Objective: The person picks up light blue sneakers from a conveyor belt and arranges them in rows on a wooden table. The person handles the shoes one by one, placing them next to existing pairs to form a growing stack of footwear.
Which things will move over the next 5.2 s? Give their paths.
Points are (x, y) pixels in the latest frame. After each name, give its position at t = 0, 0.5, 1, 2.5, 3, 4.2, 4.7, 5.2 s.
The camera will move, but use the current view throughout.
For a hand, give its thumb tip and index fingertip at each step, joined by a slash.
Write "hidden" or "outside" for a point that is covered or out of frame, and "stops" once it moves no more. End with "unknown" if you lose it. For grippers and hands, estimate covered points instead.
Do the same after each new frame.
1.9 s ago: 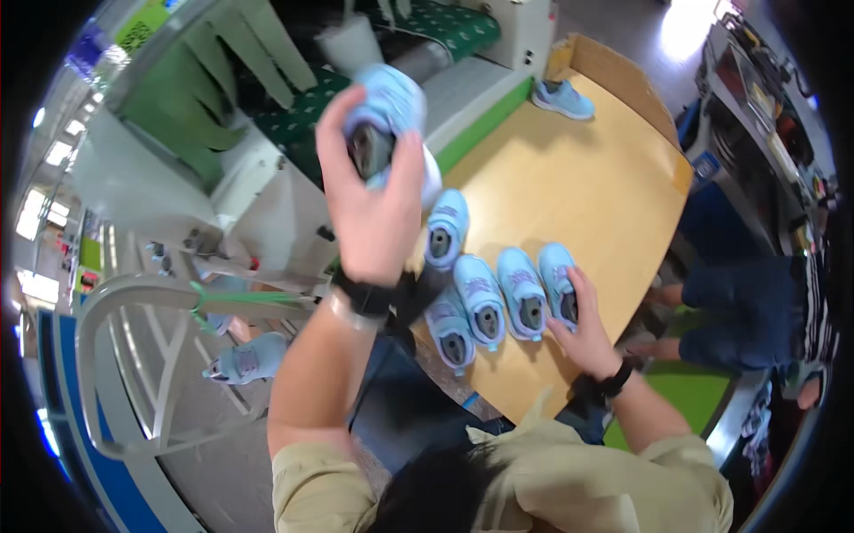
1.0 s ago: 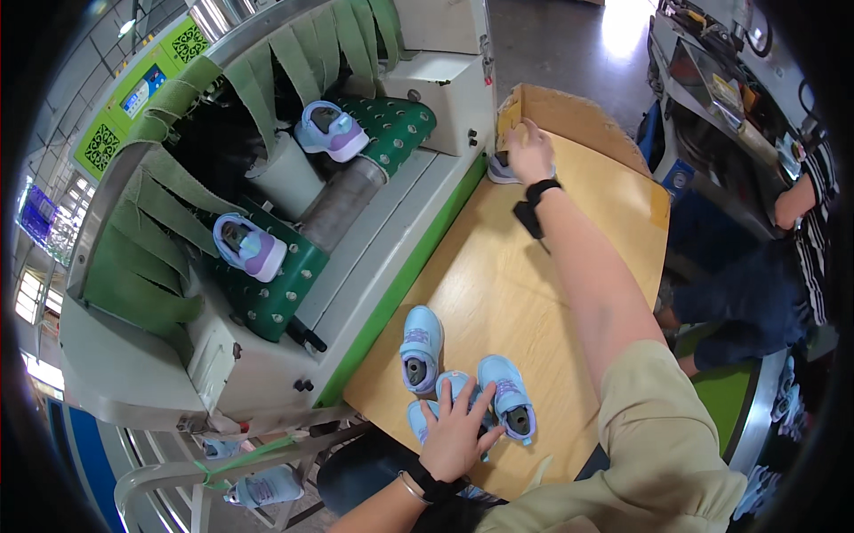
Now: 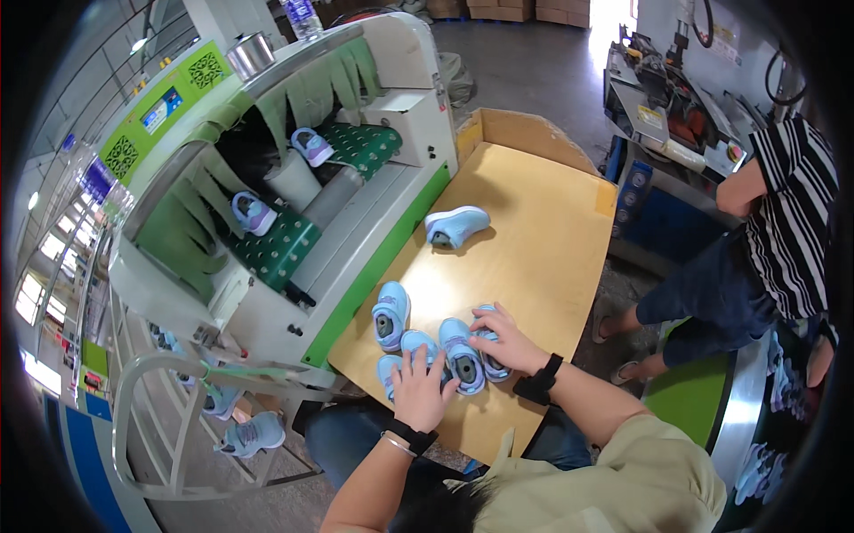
light blue sneaker: (456, 227) (449, 232) (430, 333) (231, 237) (231, 237) (231, 237) hidden hidden
light blue sneaker: hidden hidden hidden (429, 217) (435, 223) (495, 337) (490, 336) (489, 340)
left hand: (456, 382)/(442, 353) (456, 378)/(442, 354) (472, 360)/(438, 313) (458, 388)/(430, 352) (456, 387)/(428, 353) (450, 381)/(422, 347) stops
right hand: (471, 343)/(471, 331) (474, 238)/(478, 215) (452, 278)/(437, 264) (413, 290)/(395, 272) (435, 228)/(440, 214) (516, 363)/(521, 323) (498, 357)/(510, 318) (493, 367)/(509, 325)

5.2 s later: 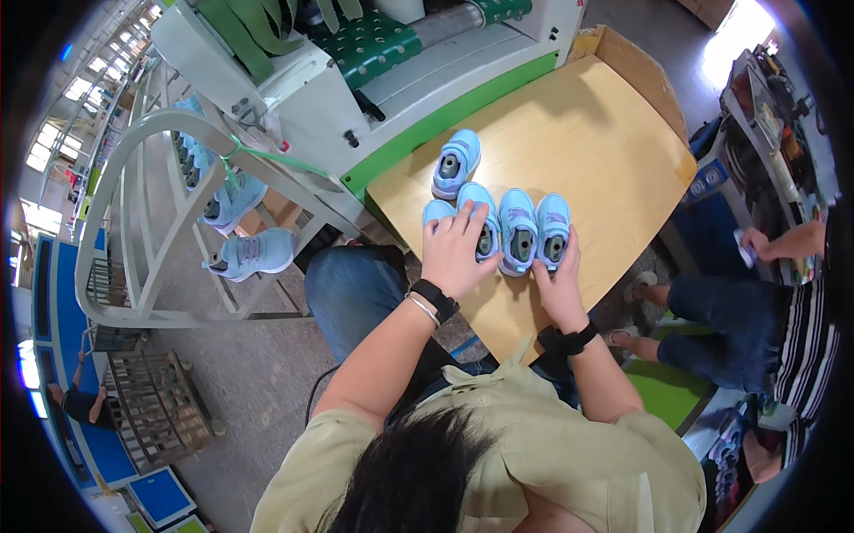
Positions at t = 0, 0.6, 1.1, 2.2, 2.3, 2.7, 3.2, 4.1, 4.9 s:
light blue sneaker: (745, 247) (745, 247) (533, 110) (585, 237) stops
right hand: (539, 260)/(571, 226) (537, 262)/(572, 228) (540, 113)/(552, 95) (581, 246)/(582, 229) (580, 246)/(582, 229) (580, 245)/(584, 228) (573, 246)/(580, 231) (575, 249)/(581, 232) (579, 250)/(583, 234)

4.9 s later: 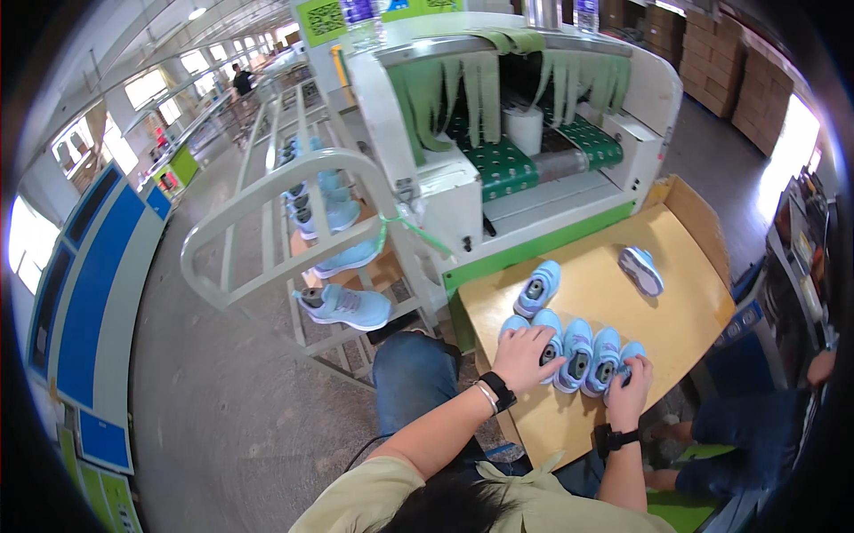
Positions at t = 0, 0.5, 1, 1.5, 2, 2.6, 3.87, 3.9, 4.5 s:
light blue sneaker: (642, 270) (642, 270) (642, 270) (642, 270) (642, 270) (642, 270) (615, 251) (614, 253) (614, 301)
right hand: (621, 378)/(628, 364) (624, 377)/(630, 363) (624, 377)/(630, 362) (620, 377)/(628, 364) (619, 379)/(626, 365) (619, 379)/(626, 365) (627, 268)/(632, 256) (626, 269)/(629, 256) (608, 301)/(613, 287)

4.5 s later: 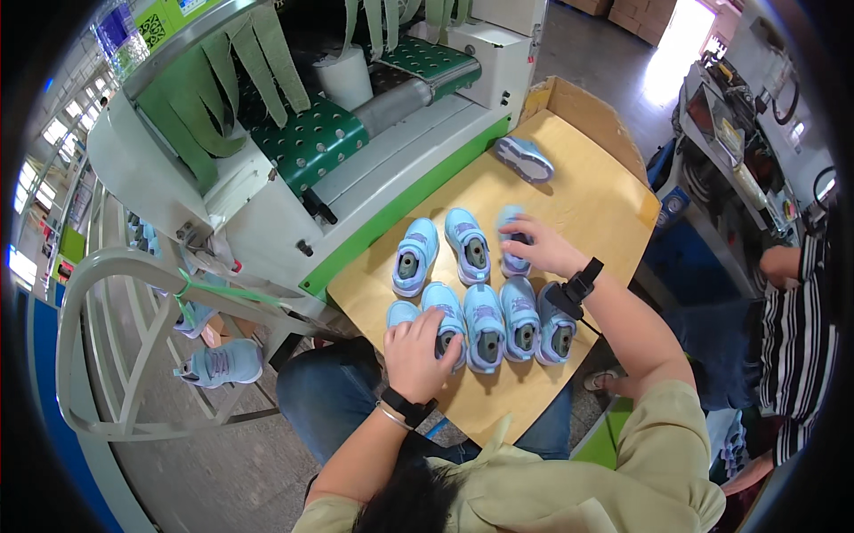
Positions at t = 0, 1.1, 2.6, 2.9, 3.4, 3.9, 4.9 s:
light blue sneaker: (515, 240) (515, 238) (515, 238) (515, 238) (515, 238) (515, 238) (439, 37)
light blue sneaker: (524, 159) (515, 304) (294, 94) (294, 94) (294, 94) (294, 94) hidden
light blue sneaker: hidden hidden (611, 169) (611, 169) (599, 192) (588, 237) (279, 104)
left hand: (457, 339)/(441, 313) (472, 277)/(481, 238) (459, 343)/(447, 306) (458, 345)/(446, 309) (459, 347)/(449, 312) (480, 317)/(450, 277) (479, 316)/(454, 254)
right hand: (507, 243)/(510, 223) (571, 273)/(578, 237) (524, 286)/(518, 265) (582, 190)/(585, 162) (603, 187)/(608, 170) (570, 244)/(581, 233) (454, 57)/(457, 19)

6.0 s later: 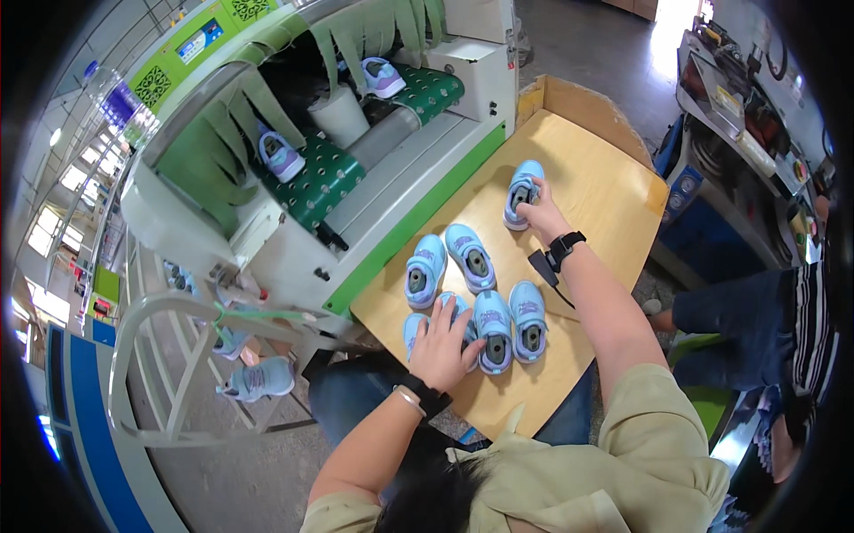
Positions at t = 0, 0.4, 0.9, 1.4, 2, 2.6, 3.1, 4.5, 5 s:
light blue sneaker: (523, 195) (510, 232) (456, 353) (441, 352) (512, 343) (694, 457) (678, 528) hidden (680, 526)
light blue sneaker: hidden hidden hidden hidden (598, 224) (598, 224) (598, 224) (617, 319) (628, 323)
left hand: (480, 344)/(467, 311) (483, 338)/(470, 305) (494, 341)/(468, 297) (505, 344)/(483, 304) (472, 346)/(447, 302) (569, 435)/(611, 383) (542, 395)/(569, 371) (473, 355)/(469, 321) (453, 349)/(450, 317)
right hand: (514, 206)/(530, 181) (513, 225)/(526, 198) (524, 327)/(509, 289) (532, 325)/(532, 299) (473, 341)/(486, 308) (651, 426)/(672, 423) (672, 516)/(688, 519) (588, 357)/(608, 309) (567, 333)/(578, 305)

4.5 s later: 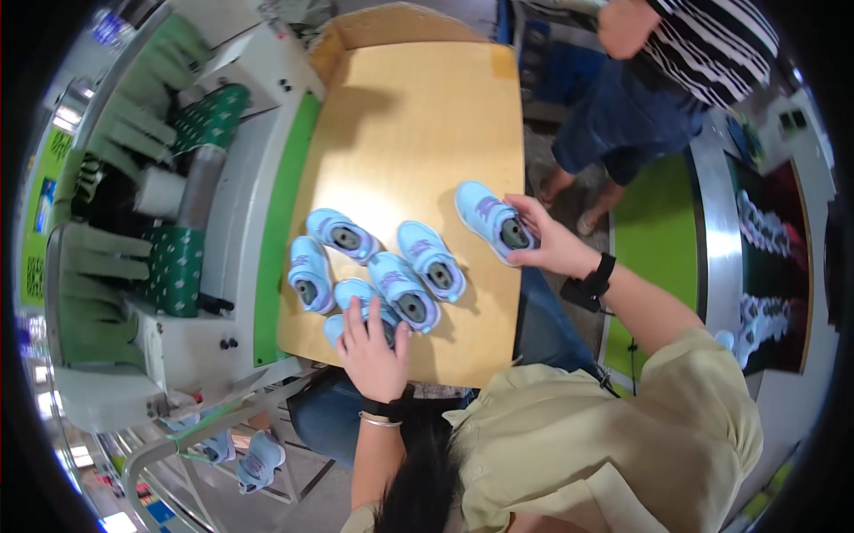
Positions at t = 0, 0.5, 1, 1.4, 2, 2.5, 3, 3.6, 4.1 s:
light blue sneaker: (494, 221) (520, 211) (733, 356) (721, 393) (728, 401) (750, 412) (729, 388) (732, 384) (747, 382)
left hand: (400, 325)/(373, 299) (380, 331)/(356, 305) (367, 318)/(344, 297) (371, 315)/(349, 292) (377, 314)/(356, 291) (373, 315)/(350, 292) (389, 319)/(352, 304) (374, 318)/(351, 294) (385, 323)/(362, 298)
right hand: (511, 260)/(504, 201) (477, 248)/(470, 216) (728, 356)/(740, 358) (725, 396)/(721, 394) (730, 395)/(737, 403) (743, 402)/(752, 422) (724, 379)/(738, 385) (723, 375)/(740, 373) (601, 265)/(597, 254)

